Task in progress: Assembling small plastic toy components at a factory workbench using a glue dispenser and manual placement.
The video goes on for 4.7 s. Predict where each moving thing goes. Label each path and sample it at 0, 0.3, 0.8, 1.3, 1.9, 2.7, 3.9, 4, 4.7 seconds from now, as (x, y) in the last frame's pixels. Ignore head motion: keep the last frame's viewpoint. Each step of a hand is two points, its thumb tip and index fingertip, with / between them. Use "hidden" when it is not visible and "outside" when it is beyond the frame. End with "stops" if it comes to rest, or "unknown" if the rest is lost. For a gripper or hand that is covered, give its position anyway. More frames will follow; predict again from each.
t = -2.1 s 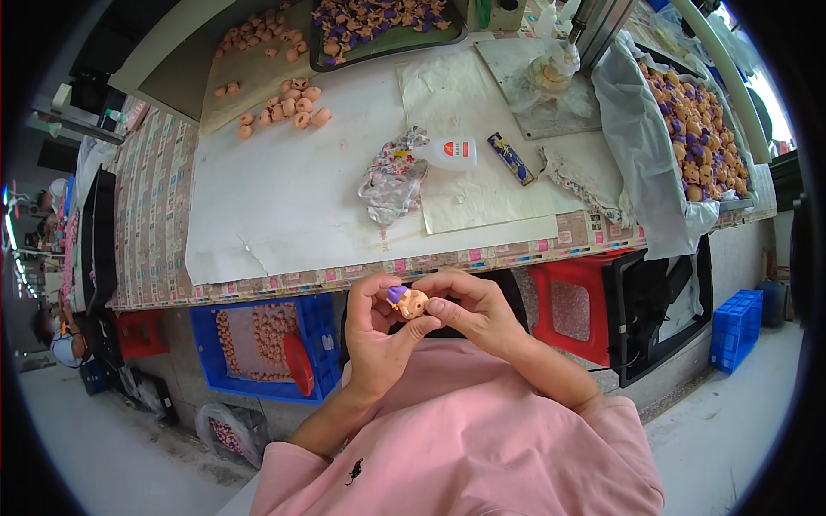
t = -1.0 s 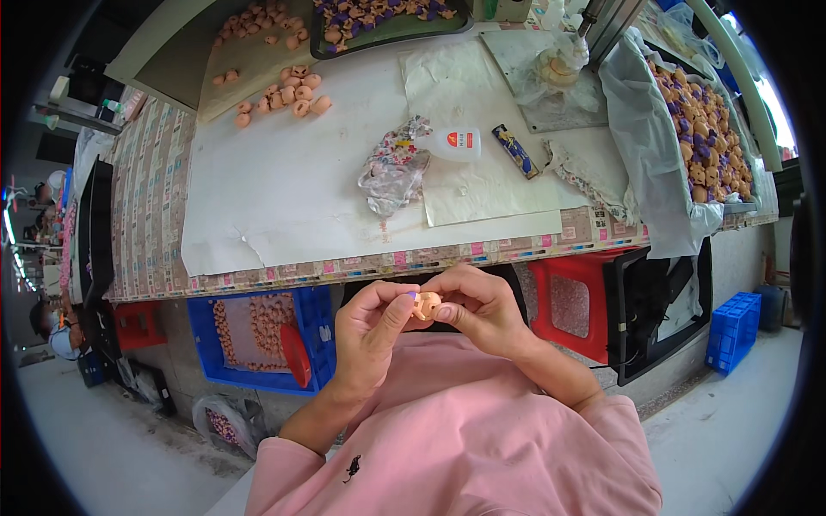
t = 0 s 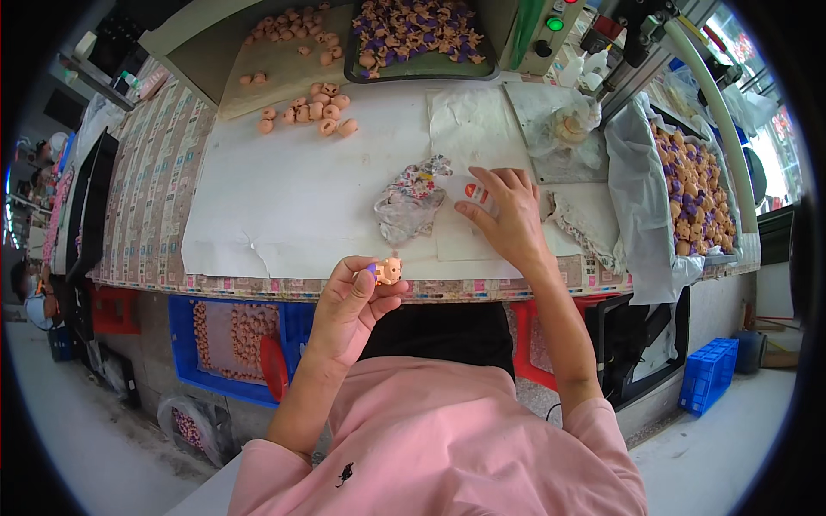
small doll with purple outfit: (385, 271) (370, 256) (380, 242) (384, 245) (388, 246) (395, 249) (399, 255) (398, 255) (393, 274)
white glue bottle with yellow tip: (470, 192) (471, 214) (472, 268) (458, 273) (458, 276) (459, 278) (470, 285) (473, 284) (452, 207)
left hand: (365, 269)/(377, 263) (347, 254)/(367, 241) (377, 250)/(384, 229) (385, 254)/(388, 230) (390, 255)/(392, 233) (397, 259)/(400, 233) (398, 264)/(405, 236) (397, 264)/(404, 236) (382, 277)/(395, 250)
right hand: (468, 204)/(479, 170) (461, 225)/(473, 191) (443, 277)/(469, 247) (434, 281)/(453, 251) (434, 282)/(453, 252) (435, 286)/(453, 254) (446, 292)/(466, 261) (448, 292)/(468, 262) (446, 210)/(459, 190)

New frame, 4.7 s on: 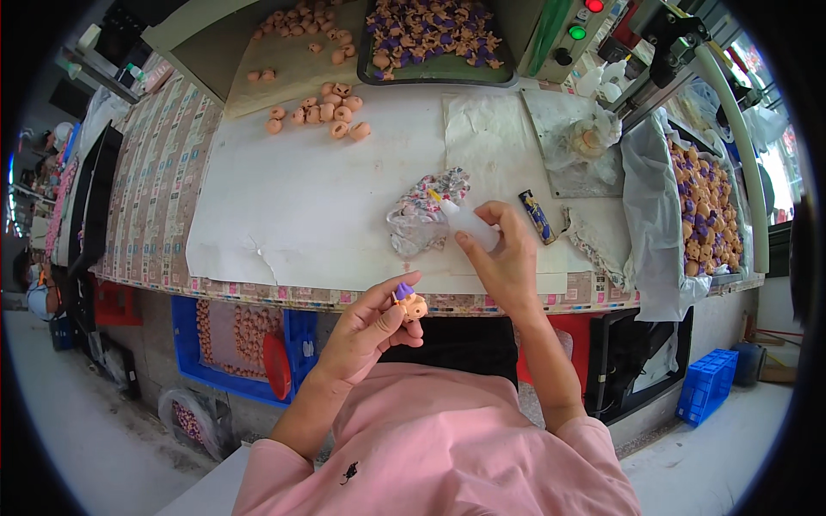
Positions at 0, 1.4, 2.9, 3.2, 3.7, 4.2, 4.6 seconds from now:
small doll with purple outfit: (410, 302) (464, 317) (478, 314) (479, 314) stops
left hand: (400, 306)/(413, 275) (442, 312)/(466, 296) (471, 306)/(481, 294) (470, 305)/(482, 293) (472, 305)/(486, 295) stops
right hand: (466, 234)/(481, 214) (478, 330)/(476, 312) (492, 321)/(485, 303) (494, 319)/(485, 303) (496, 320)/(488, 302) stops

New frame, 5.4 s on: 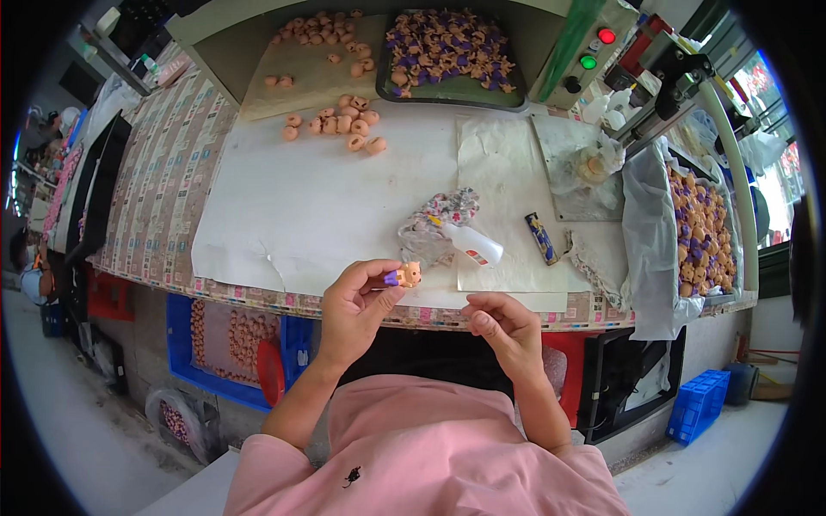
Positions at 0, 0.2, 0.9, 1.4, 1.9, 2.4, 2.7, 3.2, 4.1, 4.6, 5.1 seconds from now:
small doll with purple outfit: (404, 275) (389, 261) (377, 257) stops
white glue bottle with yellow tip: (475, 245) (475, 245) (475, 245) (475, 245) (477, 243) (505, 284) (540, 333) (530, 338) (524, 334) (532, 346) (527, 348)
peach plastic doll head: (290, 133) (290, 133) (290, 133) (290, 133) (286, 135) (372, 281) (441, 311) (458, 305) stops
left hand: (403, 291)/(400, 266) (384, 273)/(379, 252) (366, 266)/(358, 239) (344, 253)/(340, 225) (292, 132)/(286, 118) (359, 299)/(371, 274) (440, 324)/(452, 304) (467, 314)/(479, 295) (466, 310)/(475, 292) (474, 321)/(473, 296) (479, 323)/(474, 300)
right hand: (478, 315)/(471, 298) (467, 316)/(461, 303) (466, 310)/(461, 298) (477, 317)/(471, 302) (494, 259)/(504, 224) (504, 306)/(512, 282) (534, 355)/(557, 329) (524, 357)/(553, 332) (518, 343)/(547, 324) (530, 356)/(555, 335) (523, 355)/(549, 335)

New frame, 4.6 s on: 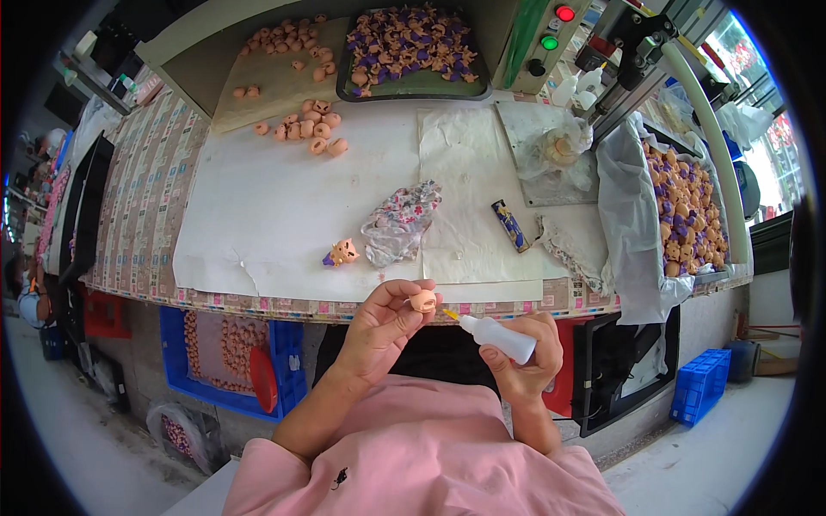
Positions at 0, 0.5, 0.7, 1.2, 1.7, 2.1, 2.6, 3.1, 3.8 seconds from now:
white glue bottle with yellow tip: (502, 338) (496, 340) (499, 339) (498, 334) (467, 253) (459, 225) stops
peach plastic doll head: (423, 301) (424, 299) (425, 300) (427, 297) (453, 290) (485, 281) (488, 290) (429, 279) (417, 241)
left hand: (420, 314)/(418, 289) (425, 316)/(417, 292) (425, 315)/(417, 293) (423, 312)/(417, 289) (437, 305)/(444, 283) (454, 294)/(455, 267) (454, 301)/(460, 273) (409, 298)/(418, 269) (404, 251)/(422, 232)
right hand: (478, 349)/(508, 326) (472, 349)/(501, 326) (475, 345)/(503, 325) (478, 341)/(507, 319) (473, 257)/(495, 240) (630, 220)/(639, 203) (608, 175)/(604, 162) (455, 47)/(453, 45) (442, 259)/(441, 233)

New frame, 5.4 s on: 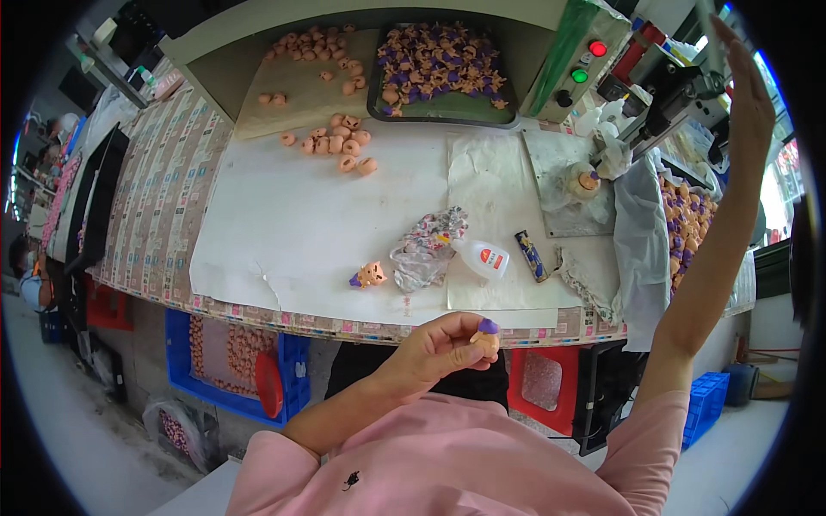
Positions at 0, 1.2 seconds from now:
peach plastic doll head: (485, 343) (607, 184)
purple and peach doll body: (488, 328) (606, 172)
cream press lever handle: (709, 32) (673, 36)
left hand: (482, 347)/(496, 332) (613, 189)/(606, 181)

